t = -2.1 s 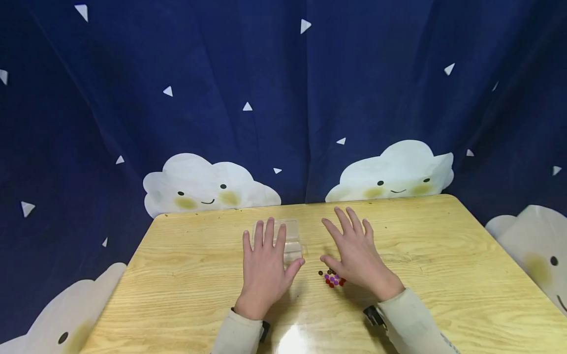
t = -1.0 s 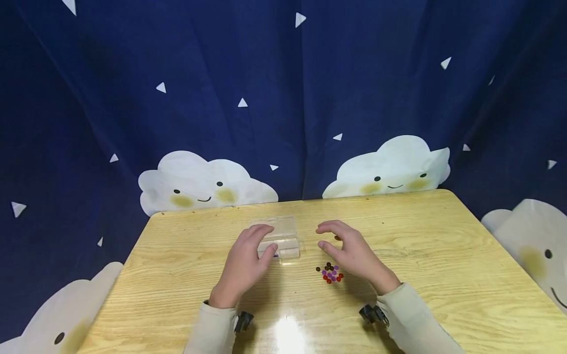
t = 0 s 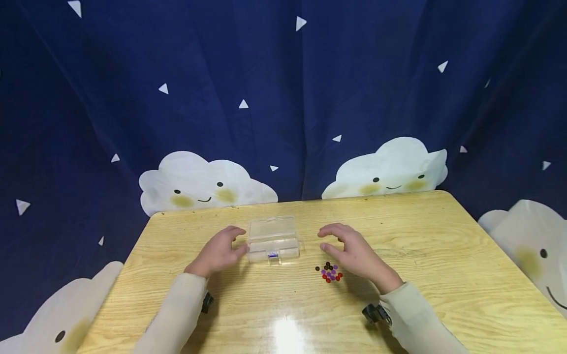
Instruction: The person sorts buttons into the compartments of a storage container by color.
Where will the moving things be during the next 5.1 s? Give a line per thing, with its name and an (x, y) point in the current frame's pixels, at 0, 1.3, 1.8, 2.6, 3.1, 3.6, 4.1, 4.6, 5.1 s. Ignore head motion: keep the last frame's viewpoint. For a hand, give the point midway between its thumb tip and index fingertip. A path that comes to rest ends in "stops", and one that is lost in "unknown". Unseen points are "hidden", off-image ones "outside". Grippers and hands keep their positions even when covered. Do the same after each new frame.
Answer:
right hand: (321, 241) (330, 242) (326, 243) (330, 251) (329, 256) (326, 262) (319, 262) stops

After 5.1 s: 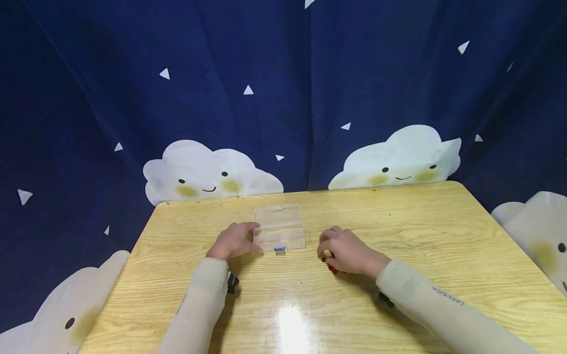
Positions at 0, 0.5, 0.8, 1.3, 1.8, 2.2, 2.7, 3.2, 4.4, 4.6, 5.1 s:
right hand: (326, 258) (327, 255) (325, 258) (324, 258) (326, 260) (326, 260) (325, 260) (326, 259) (325, 258) (325, 251) (319, 233)

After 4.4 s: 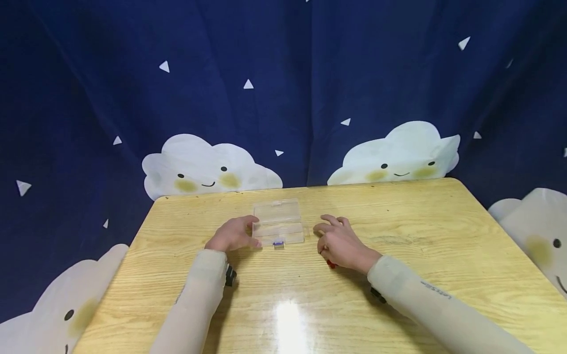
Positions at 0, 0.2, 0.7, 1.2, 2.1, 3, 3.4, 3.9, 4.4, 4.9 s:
right hand: (323, 253) (323, 246) (317, 228) (313, 223) (308, 219) (299, 217) (293, 218) (289, 215) (286, 216) (286, 220)

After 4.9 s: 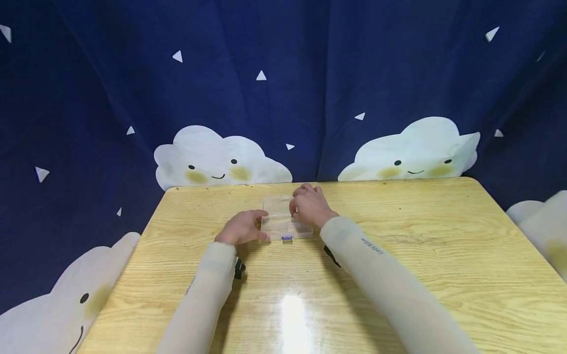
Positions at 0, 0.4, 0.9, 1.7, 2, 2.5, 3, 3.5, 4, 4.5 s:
right hand: (295, 215) (295, 214) (296, 216) (298, 211) (310, 203) (327, 196) (340, 202) (341, 210) (346, 214) (353, 220)

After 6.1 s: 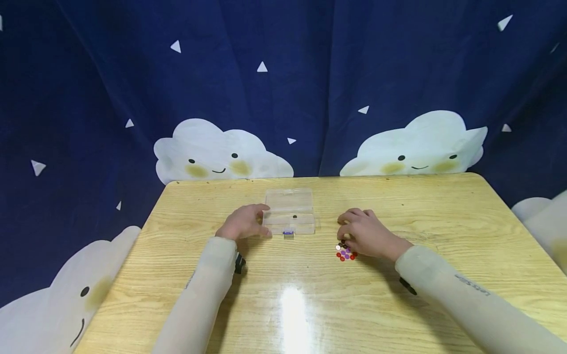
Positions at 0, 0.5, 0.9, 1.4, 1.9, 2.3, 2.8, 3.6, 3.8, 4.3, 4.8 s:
dark brown button: (343, 242) (343, 242) (342, 243) (341, 243) (340, 242) hidden hidden hidden hidden hidden (298, 212)
right hand: (345, 240) (344, 240) (344, 240) (345, 241) (344, 240) (341, 235) (336, 231) (330, 215) (325, 211) (312, 208) (300, 210)

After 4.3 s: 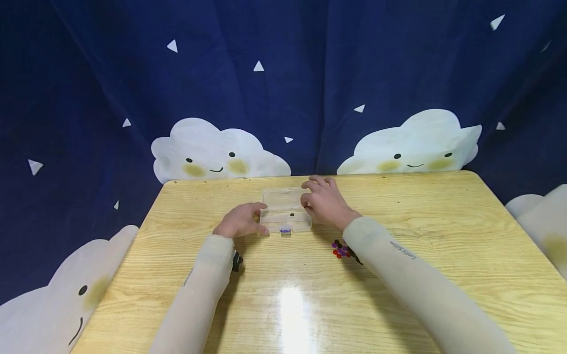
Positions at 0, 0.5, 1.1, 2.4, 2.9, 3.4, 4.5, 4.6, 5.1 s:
right hand: (309, 206) (298, 208) (294, 209) (298, 208) (303, 208) (318, 207) (344, 215) (344, 216) (339, 232)

